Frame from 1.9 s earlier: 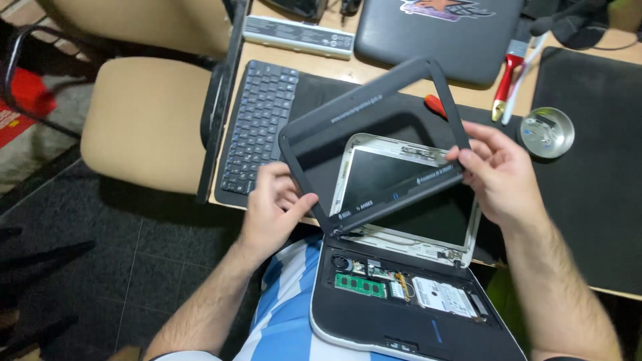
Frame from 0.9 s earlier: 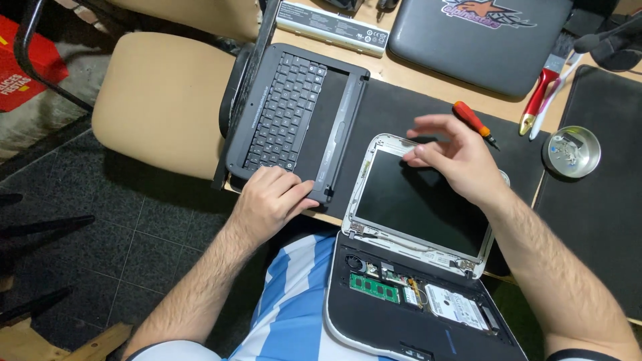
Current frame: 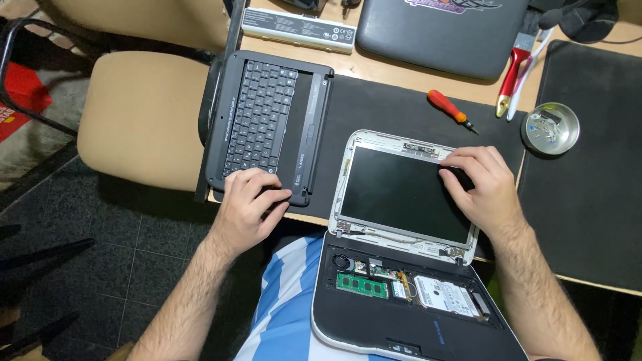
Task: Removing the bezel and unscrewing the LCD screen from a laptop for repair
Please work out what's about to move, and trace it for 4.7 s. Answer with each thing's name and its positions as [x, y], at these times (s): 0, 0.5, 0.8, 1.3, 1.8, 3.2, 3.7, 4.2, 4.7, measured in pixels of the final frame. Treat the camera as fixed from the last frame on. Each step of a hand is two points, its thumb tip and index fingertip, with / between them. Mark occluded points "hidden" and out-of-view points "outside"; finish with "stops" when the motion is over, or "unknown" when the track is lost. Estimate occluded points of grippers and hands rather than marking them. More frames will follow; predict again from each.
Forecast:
red and orange screwdriver: [451, 110] [451, 110] [451, 110] [451, 110] [451, 110] [535, 172] [536, 176] [531, 169] [531, 172]
left hand: [287, 201]/[286, 193] [296, 203]/[290, 194] [288, 161]/[290, 134] [275, 150]/[284, 119] [349, 186]/[350, 170] [384, 194]/[387, 175] [358, 181]/[359, 173] [355, 179]/[355, 170] [355, 181]/[354, 171]
right hand: [443, 168]/[444, 162] [441, 164]/[440, 163] [440, 164]/[440, 162] [443, 163]/[440, 163] [464, 122]/[465, 103] [511, 169]/[551, 155] [509, 167]/[541, 154] [511, 171]/[531, 155] [543, 166]/[539, 158]

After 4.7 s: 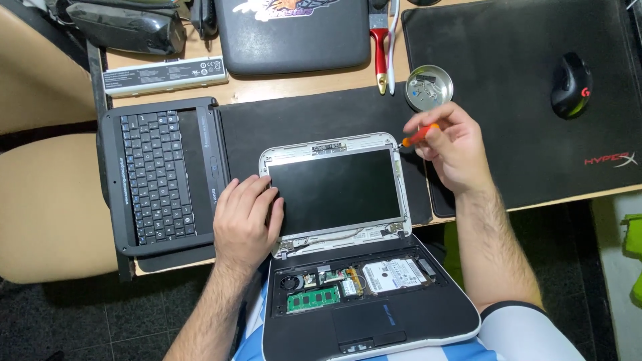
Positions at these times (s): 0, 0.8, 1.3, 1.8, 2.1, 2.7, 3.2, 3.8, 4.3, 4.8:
red and orange screwdriver: [416, 137] [415, 135] [413, 134] [422, 128] [462, 109] [489, 78] [304, 120] [263, 142] [258, 152] [243, 159]
left hand: [280, 198]/[276, 189] [281, 199]/[276, 191] [281, 199]/[276, 194] [281, 200]/[276, 194] [281, 199]/[276, 195] [272, 201]/[271, 203] [269, 205]/[266, 199] [273, 207]/[263, 194] stops
right hand: [430, 126]/[428, 119] [421, 128]/[426, 120] [422, 125]/[415, 120] [433, 121]/[425, 107] [487, 101]/[476, 87] [468, 78]/[473, 77] [295, 131]/[285, 131] [261, 157]/[258, 135] [260, 167]/[248, 138] [244, 159]/[227, 136]

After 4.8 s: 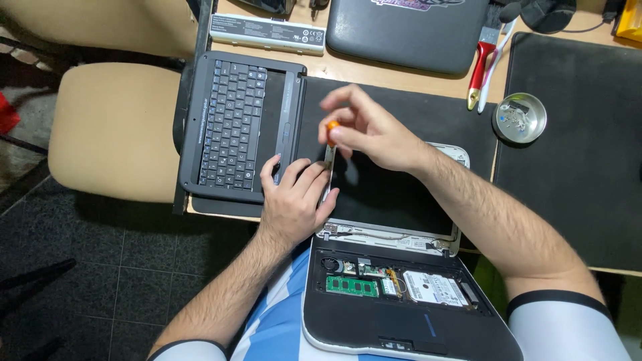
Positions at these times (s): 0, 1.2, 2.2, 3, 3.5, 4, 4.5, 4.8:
red and orange screwdriver: [332, 131] [337, 132] [337, 132] [341, 127] [354, 123] [574, 123] [597, 137] [524, 204]
right hand: [332, 131]/[320, 105] [328, 132]/[332, 121] [334, 127]/[330, 121] [331, 134]/[328, 120] [357, 117]/[347, 108] [549, 117]/[572, 116] [585, 131]/[584, 132] [508, 205]/[503, 201]

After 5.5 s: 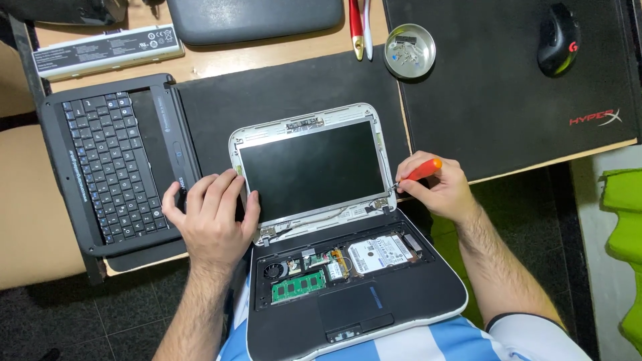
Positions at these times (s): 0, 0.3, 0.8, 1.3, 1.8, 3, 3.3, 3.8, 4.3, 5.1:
red and orange screwdriver: [418, 173] [420, 179] [416, 188] [411, 192] [412, 182] [409, 179] [421, 173] [468, 76] [466, 36] [254, 202]
left hand: [251, 190]/[243, 177] [250, 189]/[242, 178] [250, 189]/[242, 178] [250, 189]/[242, 178] [250, 189]/[241, 178] [249, 188]/[241, 177] [249, 190]/[241, 178] [249, 190]/[238, 182] [244, 190]/[238, 184] [244, 235]/[246, 236]
right hand: [395, 180]/[400, 179] [394, 184]/[401, 181] [396, 192]/[396, 182] [399, 197]/[394, 185] [428, 178]/[407, 177] [433, 171]/[402, 166] [425, 173]/[417, 160] [437, 76]/[457, 68] [444, 35]/[453, 36] [255, 219]/[244, 195]

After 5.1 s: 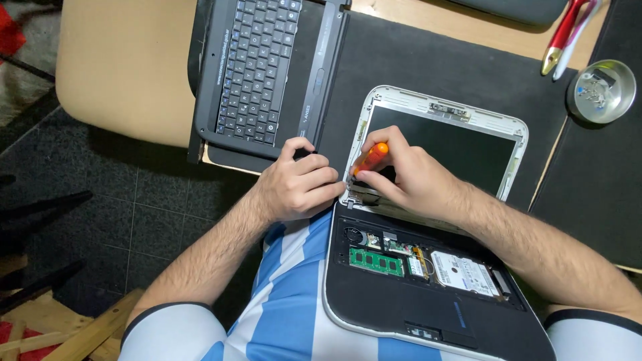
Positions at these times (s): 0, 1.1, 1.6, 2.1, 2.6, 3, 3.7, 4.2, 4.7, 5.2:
red and orange screwdriver: [368, 161] hidden [349, 184] [352, 186] [348, 184] [347, 181] [350, 186] [347, 171] [433, 158] outside
left hand: [339, 186]/[339, 188] [341, 189]/[329, 191] [340, 189]/[331, 190] [340, 187]/[332, 190] [342, 188]/[332, 190] [340, 195]/[339, 199] [338, 193]/[335, 195] [344, 192]/[344, 195] [340, 193]/[345, 193] [347, 187]/[348, 179]
right hand: [361, 177]/[363, 150] [342, 194]/[329, 189] [353, 181]/[333, 194] [345, 200]/[335, 178] [345, 185]/[333, 187] [345, 185]/[337, 182] [342, 200]/[339, 178] [345, 171]/[334, 166] [454, 144]/[423, 137] outside

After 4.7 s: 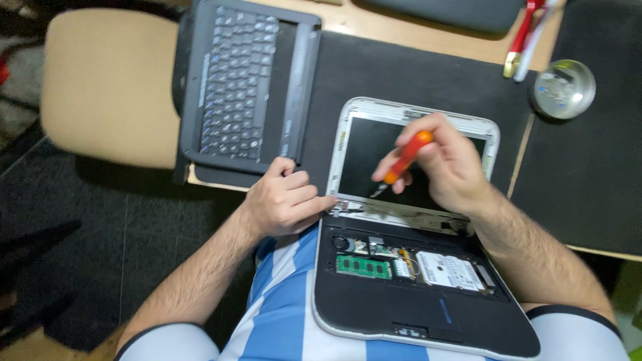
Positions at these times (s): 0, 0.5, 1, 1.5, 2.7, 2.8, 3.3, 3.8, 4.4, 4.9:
red and orange screwdriver: [404, 161] outside outside [536, 126] [542, 142] stops
LCD screen panel: [410, 166] [410, 166] [410, 166] [410, 166] [414, 168] [416, 168] [416, 169] [413, 175] [415, 178] [421, 176]
left hand: [325, 201]/[330, 201] [332, 195]/[332, 187] [348, 169]/[351, 160] [378, 139]/[367, 116] [354, 141]/[347, 121] [361, 157]/[348, 118] [353, 171]/[347, 122] [341, 172]/[351, 128] [347, 168]/[350, 127] [345, 162]/[354, 125]
right hand: [425, 146]/[397, 142] [638, 73]/[641, 80] [636, 96]/[617, 111] [504, 154]/[515, 131] [466, 179]/[508, 135] [458, 184]/[506, 141] [472, 189]/[523, 149] [482, 187]/[520, 160] [480, 191]/[519, 163] [488, 194]/[529, 167]

